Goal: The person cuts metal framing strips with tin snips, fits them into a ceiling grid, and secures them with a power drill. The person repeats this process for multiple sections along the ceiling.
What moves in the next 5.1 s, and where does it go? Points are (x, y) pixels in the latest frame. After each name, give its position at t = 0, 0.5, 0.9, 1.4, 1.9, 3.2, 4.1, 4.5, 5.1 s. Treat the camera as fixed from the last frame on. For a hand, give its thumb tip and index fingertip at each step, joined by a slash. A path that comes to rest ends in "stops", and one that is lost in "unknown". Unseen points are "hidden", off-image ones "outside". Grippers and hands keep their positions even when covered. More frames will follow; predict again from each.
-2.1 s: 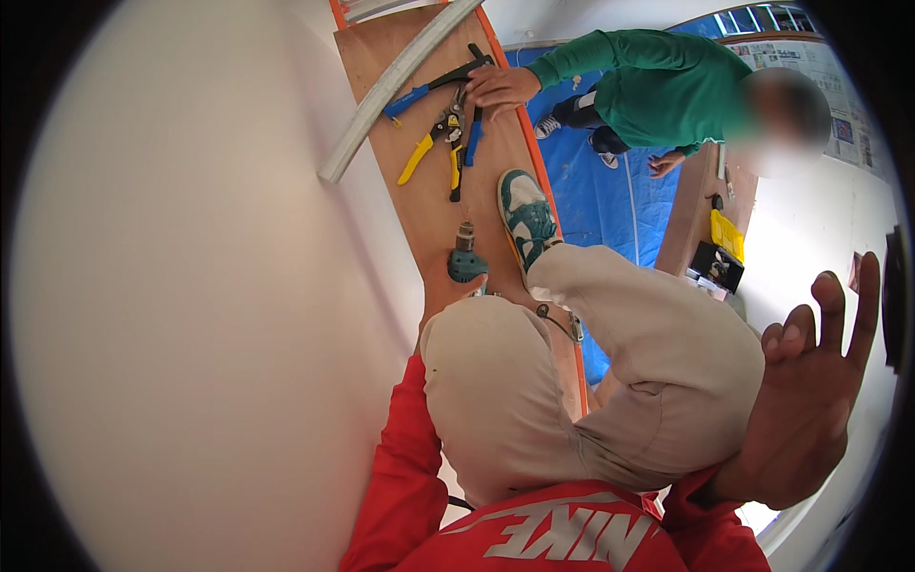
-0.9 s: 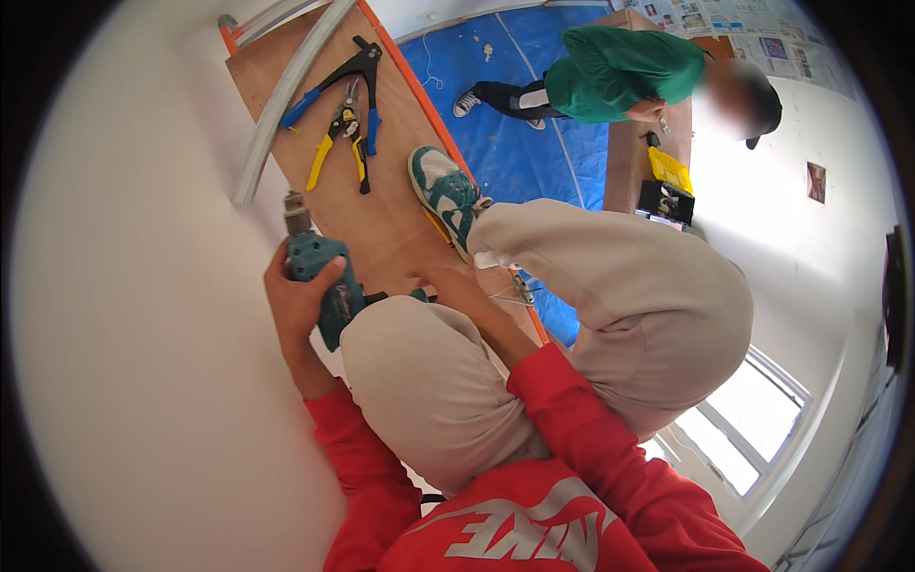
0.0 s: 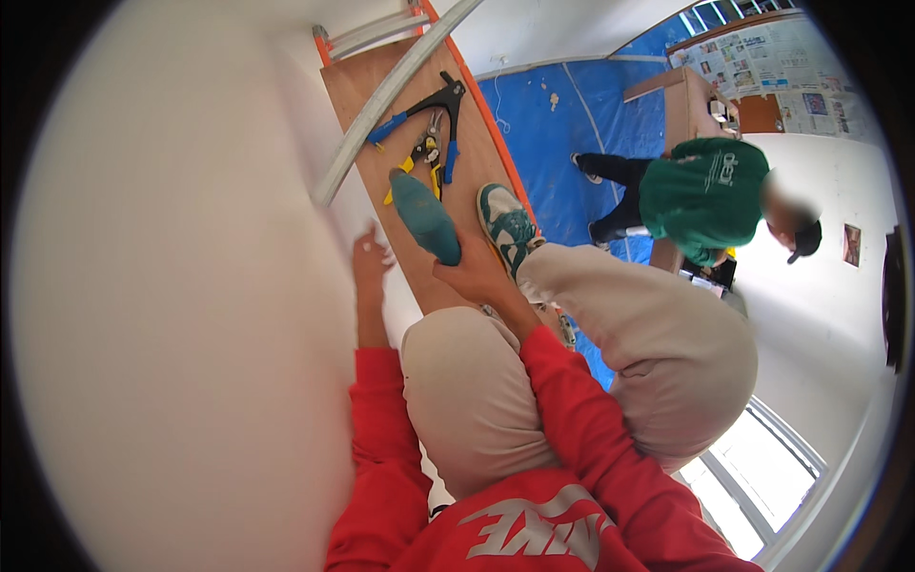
teal Makita power drill: (425, 219) (494, 193) (529, 164) (533, 131) (572, 67) (525, 135) (486, 200) (439, 217) (358, 298)
left hand: (387, 233)/(373, 232) (459, 298)/(414, 272) (461, 295)/(415, 268) (474, 302)/(427, 271) (475, 312)/(424, 280) (480, 324)/(429, 284) (245, 147)/(186, 150) unknown
right hand: (439, 266)/(433, 229) (502, 259)/(491, 223) (529, 250)/(515, 194) (529, 252)/(506, 162) (588, 262)/(547, 128) (534, 219)/(524, 181) (516, 302)/(506, 261) (488, 314)/(472, 264) (423, 386)/(426, 351)

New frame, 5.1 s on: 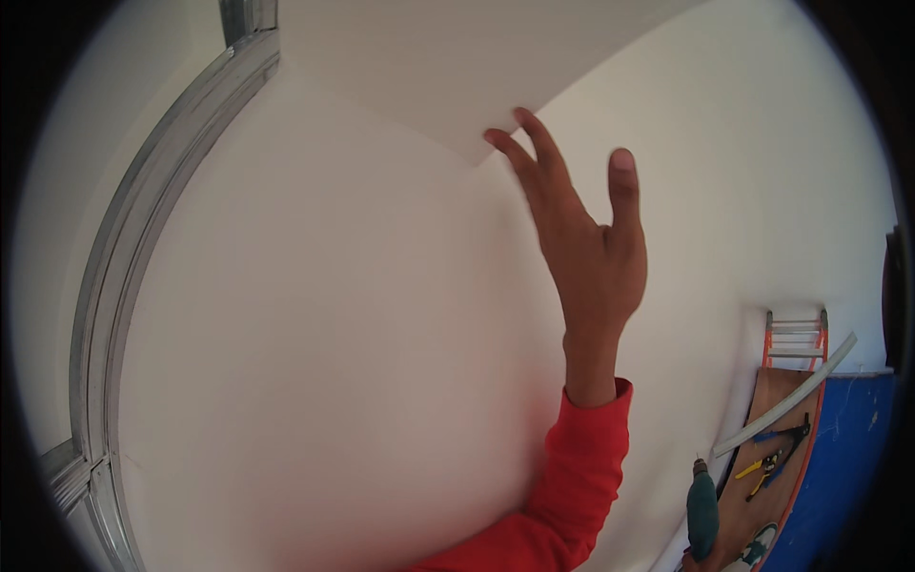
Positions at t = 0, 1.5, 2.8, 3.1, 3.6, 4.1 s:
teal Makita power drill: (702, 512) (521, 113) (468, 132) (461, 123) (613, 245) (543, 203)
left hand: (615, 155)/(503, 119) (486, 10)/(457, 37) (398, 17)/(410, 79) (397, 22)/(402, 78) (191, 79)/(227, 148) (200, 73)/(228, 121)
right hand: (686, 555)/(697, 547) (565, 247)/(555, 225) (506, 243)/(478, 222) (499, 227)/(466, 211) (621, 346)/(590, 297) (557, 314)/(539, 266)

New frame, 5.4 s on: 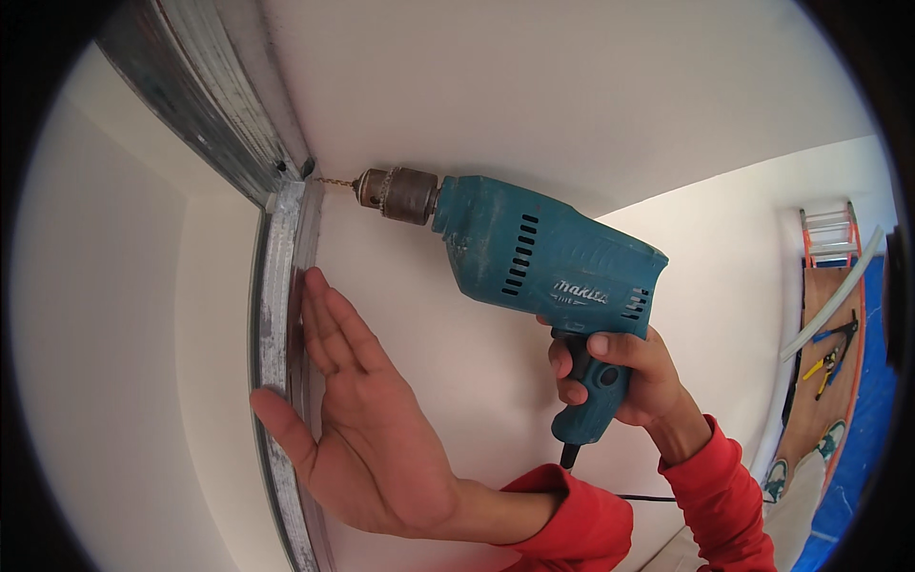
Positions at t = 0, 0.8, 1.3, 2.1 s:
teal Makita power drill: (543, 262) (533, 245) (530, 239) (521, 246)
left hand: (254, 392)/(296, 293) (245, 383)/(289, 282) (245, 374)/(289, 276) unknown
right hand: (594, 340)/(546, 316) (590, 315)/(540, 303) (580, 318)/(535, 304) (574, 320)/(526, 305)

